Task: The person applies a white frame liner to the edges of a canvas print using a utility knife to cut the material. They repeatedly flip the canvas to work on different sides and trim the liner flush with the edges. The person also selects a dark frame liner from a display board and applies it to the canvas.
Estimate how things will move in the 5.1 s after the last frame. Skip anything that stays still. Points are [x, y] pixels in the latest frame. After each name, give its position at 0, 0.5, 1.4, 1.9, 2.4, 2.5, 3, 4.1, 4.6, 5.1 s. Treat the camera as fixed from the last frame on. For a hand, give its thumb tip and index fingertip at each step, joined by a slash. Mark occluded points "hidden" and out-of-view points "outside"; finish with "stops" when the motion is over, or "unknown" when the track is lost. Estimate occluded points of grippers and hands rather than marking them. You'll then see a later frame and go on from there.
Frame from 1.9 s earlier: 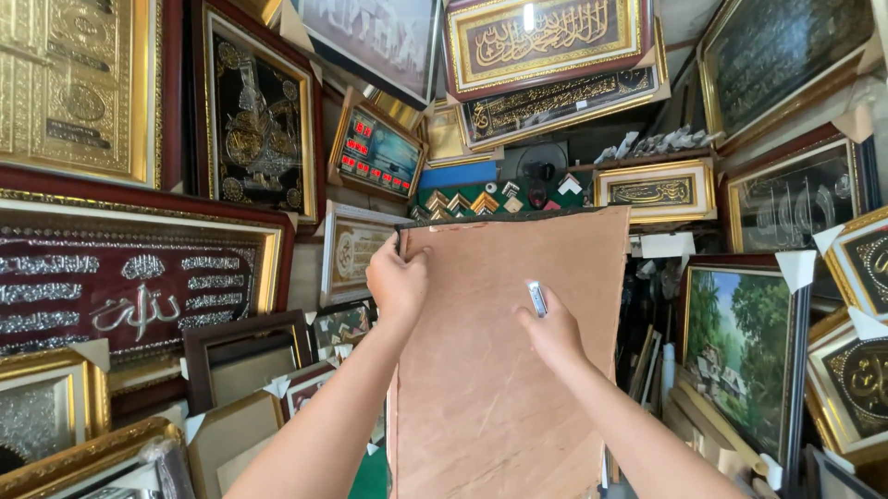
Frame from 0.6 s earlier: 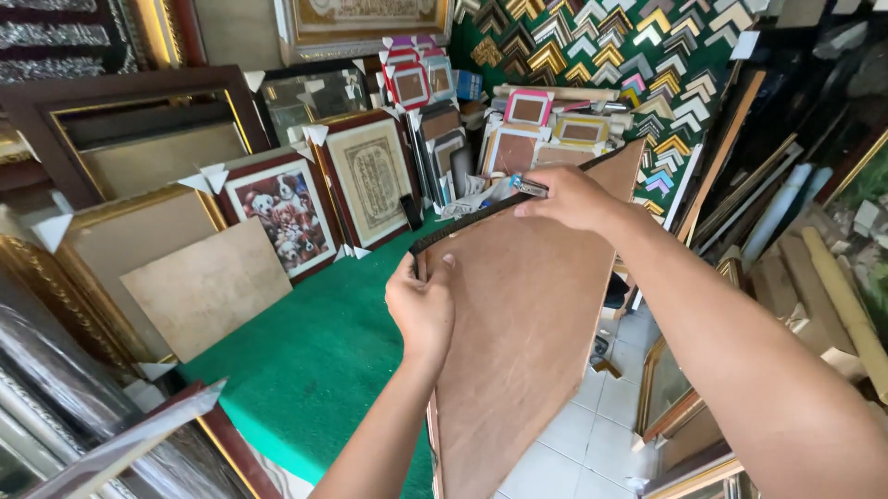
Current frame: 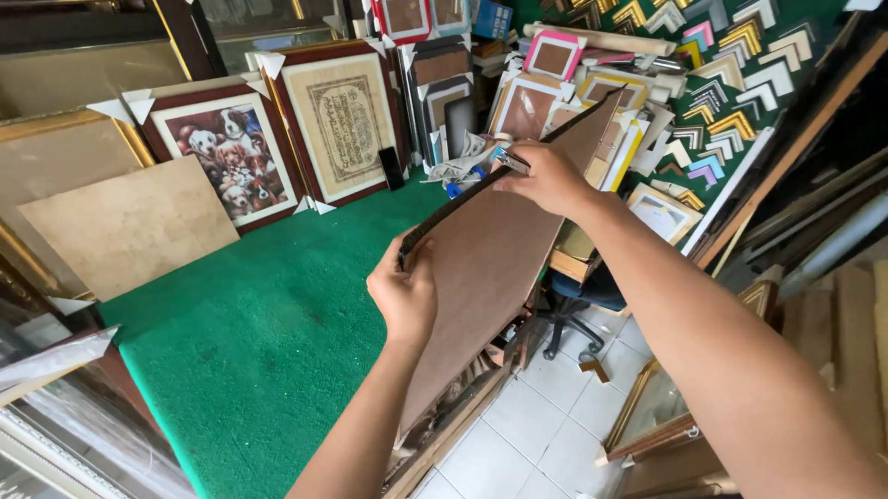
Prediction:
large canvas print with brown backing board and dark edge: [488, 261] [491, 242] [518, 200] [496, 207] [500, 192] stops
small blue and silver stapler: [512, 162] [476, 161] [456, 210] [465, 224] [482, 194] [483, 187] [479, 181] [469, 187] [464, 178] [465, 175]
left hand: [422, 246]/[428, 235] [412, 221]/[403, 233] [413, 215]/[413, 202] [407, 214]/[408, 204] [423, 200]/[431, 194] [422, 203]/[429, 194] [418, 198]/[421, 185] [420, 190]/[421, 180] [416, 195]/[416, 190] [423, 186]/[422, 182]
right hand: [491, 186]/[501, 166] [468, 176]/[466, 157] [431, 199]/[434, 186] [445, 209]/[442, 209] [455, 186]/[461, 172] [457, 180]/[458, 168] [456, 172]/[452, 174] [447, 173]/[447, 165] [440, 180]/[439, 163] [441, 179]/[440, 163]

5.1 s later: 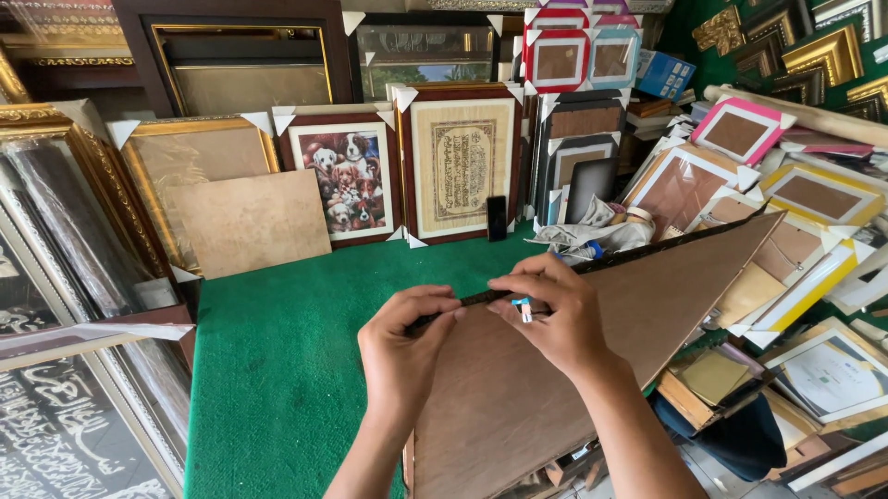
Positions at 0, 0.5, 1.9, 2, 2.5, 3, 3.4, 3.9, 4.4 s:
large canvas print with brown backing board and dark edge: [566, 356] [570, 358] [569, 351] [573, 352] [567, 356] [563, 353] [566, 354] [575, 352] [585, 362]
small blue and silver stapler: [524, 309] [531, 322] [488, 361] [505, 344] [504, 284] [487, 299] [502, 295] [515, 293] [569, 269]
left hand: [457, 311]/[455, 307] [453, 320]/[452, 312] [457, 305]/[440, 302] [458, 306]/[439, 300] [460, 308]/[441, 302] [461, 293]/[445, 286] [480, 297]/[465, 287] [489, 295]/[473, 284] [488, 281]/[498, 273]
right hand: [490, 303]/[492, 284] [498, 301]/[497, 300] [480, 329]/[472, 310] [485, 312]/[481, 293] [488, 291]/[491, 278] [480, 310]/[484, 319] [492, 310]/[506, 318] [515, 318]/[525, 312] [546, 285]/[544, 261]

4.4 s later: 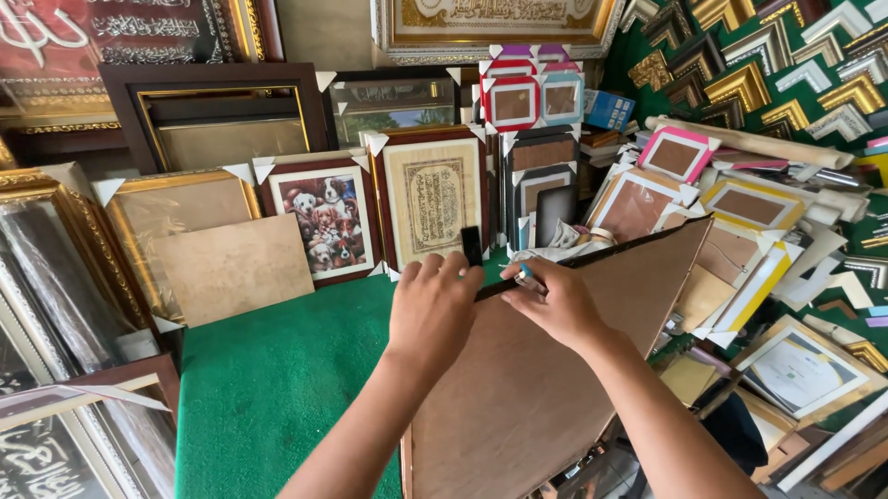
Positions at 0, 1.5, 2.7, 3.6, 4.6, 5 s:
small blue and silver stapler: [529, 280] [508, 306] [495, 295] [496, 306] [541, 301] [533, 303]
left hand: [458, 295]/[466, 287] [483, 308]/[472, 289] [473, 297]/[450, 310] [474, 314]/[456, 318] [475, 311]/[476, 288] [488, 293]/[488, 309]
right hand: [510, 296]/[506, 275] [498, 290]/[494, 297] [494, 310]/[494, 321] [491, 320]/[496, 325] [516, 302]/[522, 292] [511, 291]/[511, 284]

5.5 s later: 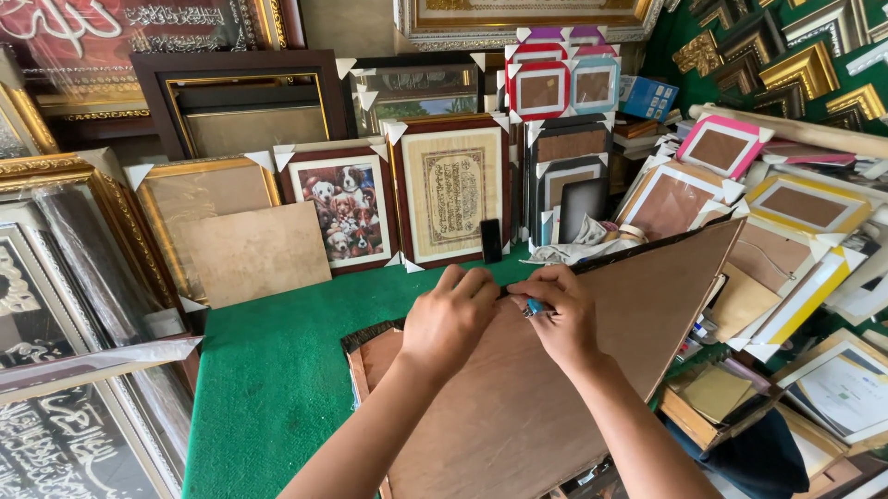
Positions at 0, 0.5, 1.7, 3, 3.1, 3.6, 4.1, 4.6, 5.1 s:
large canvas print with brown backing board and dark edge: [538, 374] [539, 373] [533, 377] [523, 385] [520, 387] [519, 394] [514, 395] [503, 396] [476, 399]
small blue and silver stapler: [534, 308] [535, 313] [516, 317] [502, 308] [502, 311] [503, 314] [535, 313] [529, 291] [402, 362]
left hand: [487, 293]/[484, 301] [491, 288]/[484, 295] [483, 315]/[480, 289] [465, 315]/[463, 314] [463, 315]/[464, 315] [467, 321]/[471, 328] [464, 318]/[471, 324] [346, 375]/[373, 352] [359, 366]/[359, 345]
right hand: [514, 291]/[512, 286] [509, 294]/[508, 289] [501, 299]/[507, 303] [499, 322]/[504, 320] [496, 324]/[504, 319] [490, 329]/[508, 327] [506, 329]/[518, 322] [515, 308]/[511, 296] [387, 362]/[372, 340]

